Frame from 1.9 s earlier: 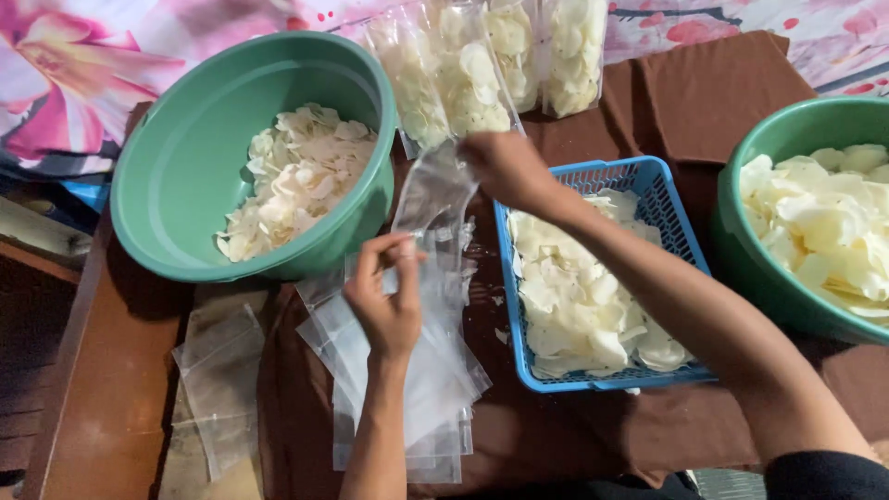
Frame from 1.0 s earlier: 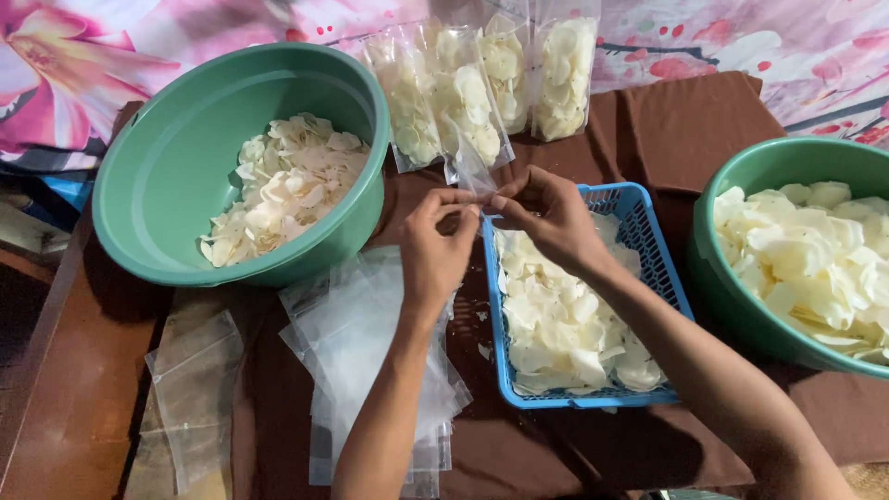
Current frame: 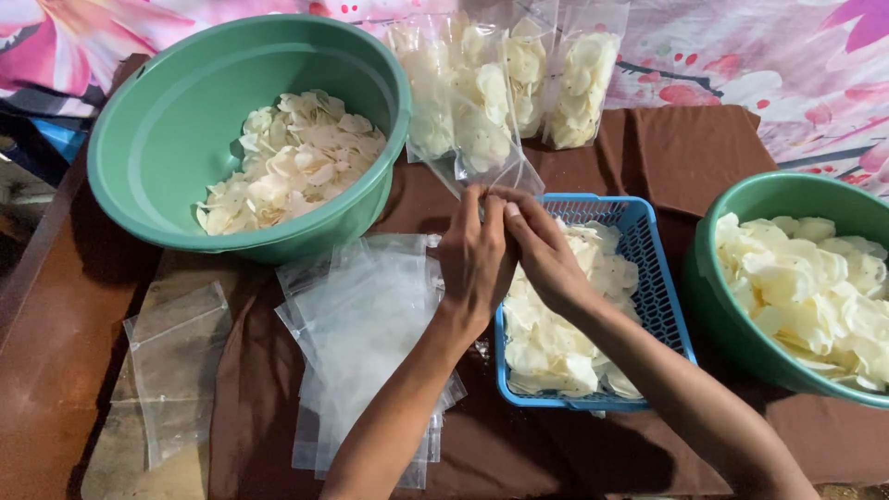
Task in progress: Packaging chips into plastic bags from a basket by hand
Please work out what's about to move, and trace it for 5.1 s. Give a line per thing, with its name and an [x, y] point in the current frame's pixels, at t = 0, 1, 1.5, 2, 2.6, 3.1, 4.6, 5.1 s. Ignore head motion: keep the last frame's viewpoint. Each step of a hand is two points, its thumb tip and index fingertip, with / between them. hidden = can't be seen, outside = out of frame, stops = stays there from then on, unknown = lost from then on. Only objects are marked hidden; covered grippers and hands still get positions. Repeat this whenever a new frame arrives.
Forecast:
clear zip plastic bag: [479, 164] [536, 178] [561, 202] [489, 197] [506, 217] [434, 232] [454, 251] [461, 248]
left hand: [499, 202]/[498, 212] [548, 247]/[547, 254] [597, 272]/[582, 268] [493, 216]/[479, 167] [507, 293]/[496, 201] [478, 285]/[431, 233] [476, 298]/[429, 234] [481, 297]/[433, 235]
right hand: [517, 205]/[503, 179] [532, 151]/[519, 128] [530, 146]/[505, 152] [523, 213]/[500, 196] [508, 223]/[549, 126] [549, 282]/[551, 203] [554, 246]/[551, 240] [543, 230]/[545, 217]

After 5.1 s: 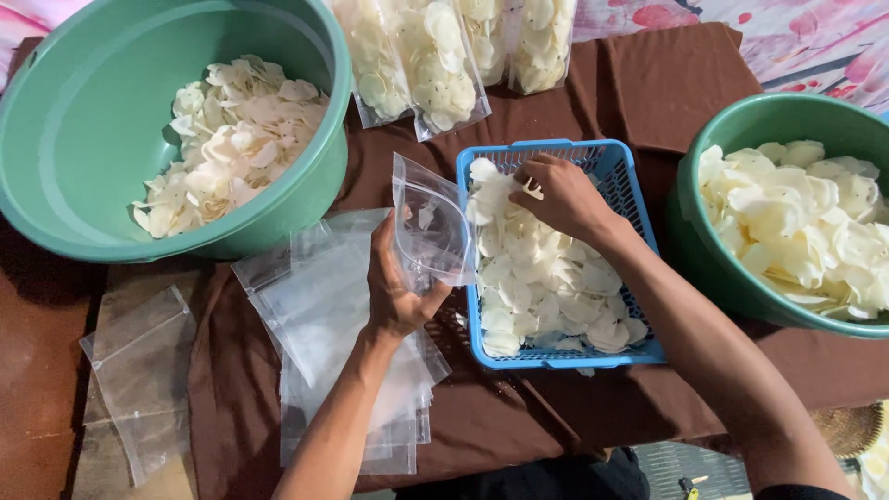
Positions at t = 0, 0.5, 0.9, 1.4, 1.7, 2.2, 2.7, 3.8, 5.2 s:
clear zip plastic bag: [431, 225] [435, 226] [439, 224] [439, 221] [438, 223] [443, 222] [439, 227] [447, 223] [454, 221]
right hand: [519, 195]/[520, 180] [510, 180]/[510, 166] [524, 216]/[527, 199] [521, 205]/[531, 203] [522, 211]/[528, 206] [518, 206]/[513, 197] [498, 170]/[505, 157] [538, 179]/[528, 170] [550, 213]/[550, 210]

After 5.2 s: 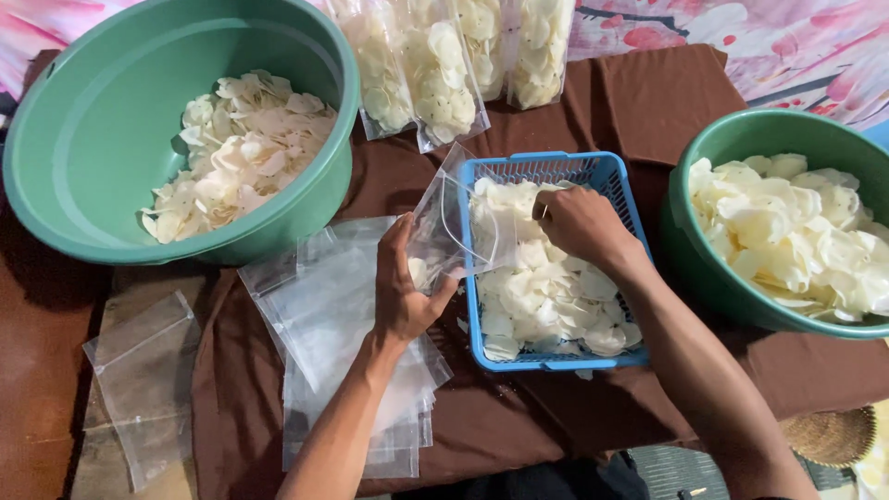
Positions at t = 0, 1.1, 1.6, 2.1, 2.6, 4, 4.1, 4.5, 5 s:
pale chip with dark speck: hidden hidden hidden hidden hidden [516, 161] [524, 151] [471, 176] hidden
right hand: [547, 218]/[546, 215] [545, 193]/[542, 190] [545, 221]/[543, 212] [537, 188]/[534, 173] [499, 172]/[497, 156] [528, 151]/[524, 150] [538, 137]/[533, 134] [489, 162]/[486, 161] [496, 163]/[512, 179]

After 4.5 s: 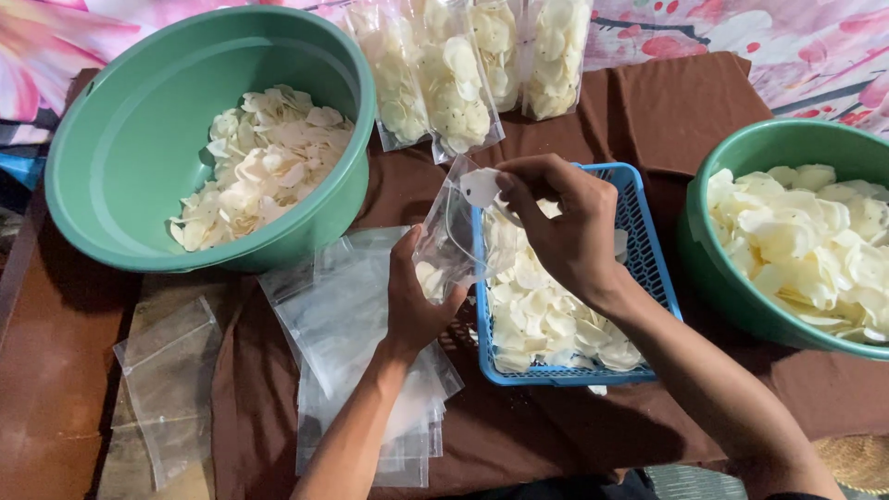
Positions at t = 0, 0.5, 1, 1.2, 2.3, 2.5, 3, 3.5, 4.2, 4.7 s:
right hand: [498, 172]/[495, 172] [505, 173]/[522, 189] [597, 337]/[576, 241] [576, 297]/[552, 236] [523, 233]/[527, 224] [526, 204]/[532, 195] [533, 216]/[531, 207] [529, 205]/[531, 193] [501, 159]/[503, 155] [529, 216]/[527, 202]

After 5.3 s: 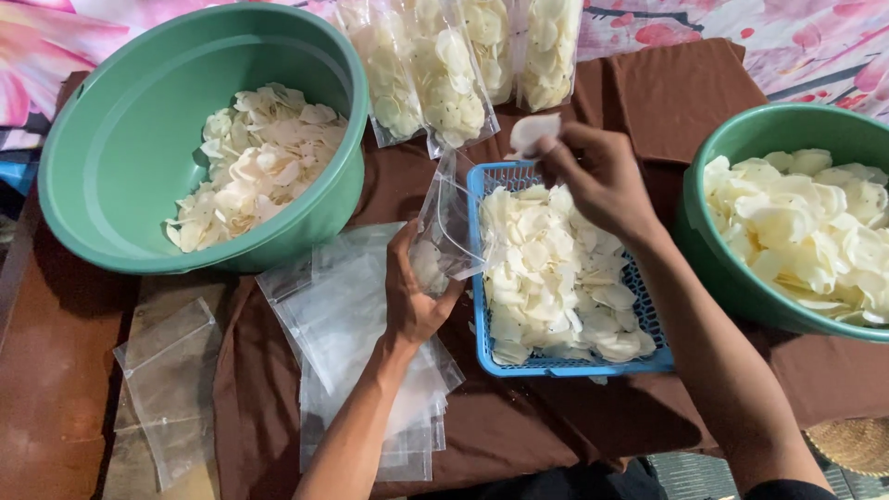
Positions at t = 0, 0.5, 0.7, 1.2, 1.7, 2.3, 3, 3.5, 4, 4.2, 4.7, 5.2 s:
clear zip plastic bag: [450, 226] [449, 228] [448, 228] [450, 226] [415, 250] [417, 244] [423, 240] [448, 254] [441, 246] [430, 232] [420, 238] [418, 239]
pale round chip: [533, 135] [496, 152] [509, 166] hidden hidden hidden hidden hidden hidden hidden hidden hidden
left hand: [460, 274]/[418, 223] [463, 276]/[420, 224] [462, 276]/[419, 223] [466, 270]/[419, 222] [471, 264]/[397, 224] [468, 267]/[403, 225] [471, 268]/[411, 226] [477, 273]/[417, 226] [465, 285]/[413, 226] [468, 274]/[400, 223] [471, 269]/[404, 227] [470, 266]/[407, 227]
right hand: [537, 145]/[538, 169] [506, 163]/[511, 197] [507, 166]/[520, 193] [506, 175]/[513, 186] [515, 312]/[488, 211] [544, 205]/[529, 200] [526, 219]/[533, 213] [529, 182]/[533, 170] [498, 215]/[488, 206] [540, 228]/[536, 205] [536, 292]/[515, 258] [521, 210]/[522, 187]

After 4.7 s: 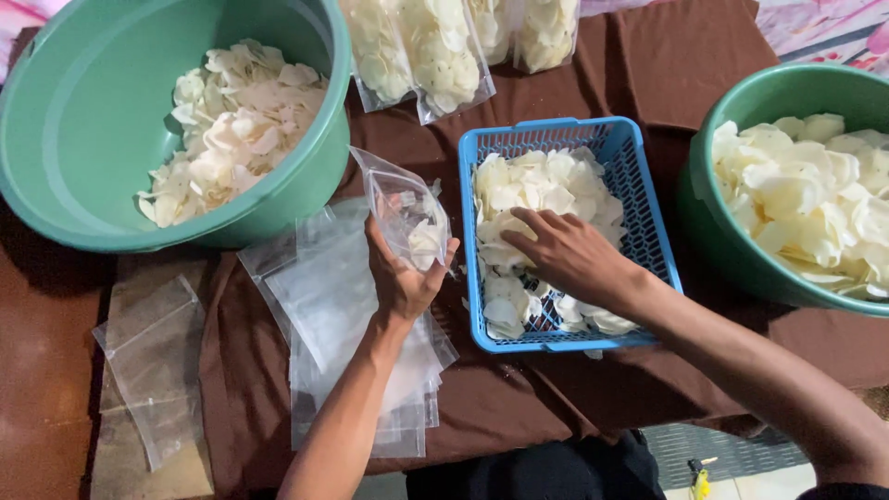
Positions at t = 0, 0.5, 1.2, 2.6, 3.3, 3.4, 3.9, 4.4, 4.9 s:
clear zip plastic bag: [407, 212] [405, 213] [406, 213] [437, 208] [434, 210] [436, 210] [438, 211] [438, 216] [440, 218]
pale round chip: hidden hidden hidden hidden hidden hidden hidden [480, 171] [443, 238]
left hand: [461, 244]/[390, 200] [460, 242]/[392, 200] [460, 241]/[393, 201] [461, 244]/[403, 195] [466, 244]/[402, 195] [467, 245]/[403, 195] [467, 244]/[405, 198] stops
right hand: [529, 267]/[508, 233] [514, 181]/[515, 157] [528, 198]/[523, 186] [522, 207]/[518, 188] [507, 237]/[507, 236] [507, 244]/[503, 245] [504, 239]/[497, 241] [504, 177]/[494, 170] [474, 196]/[461, 188]

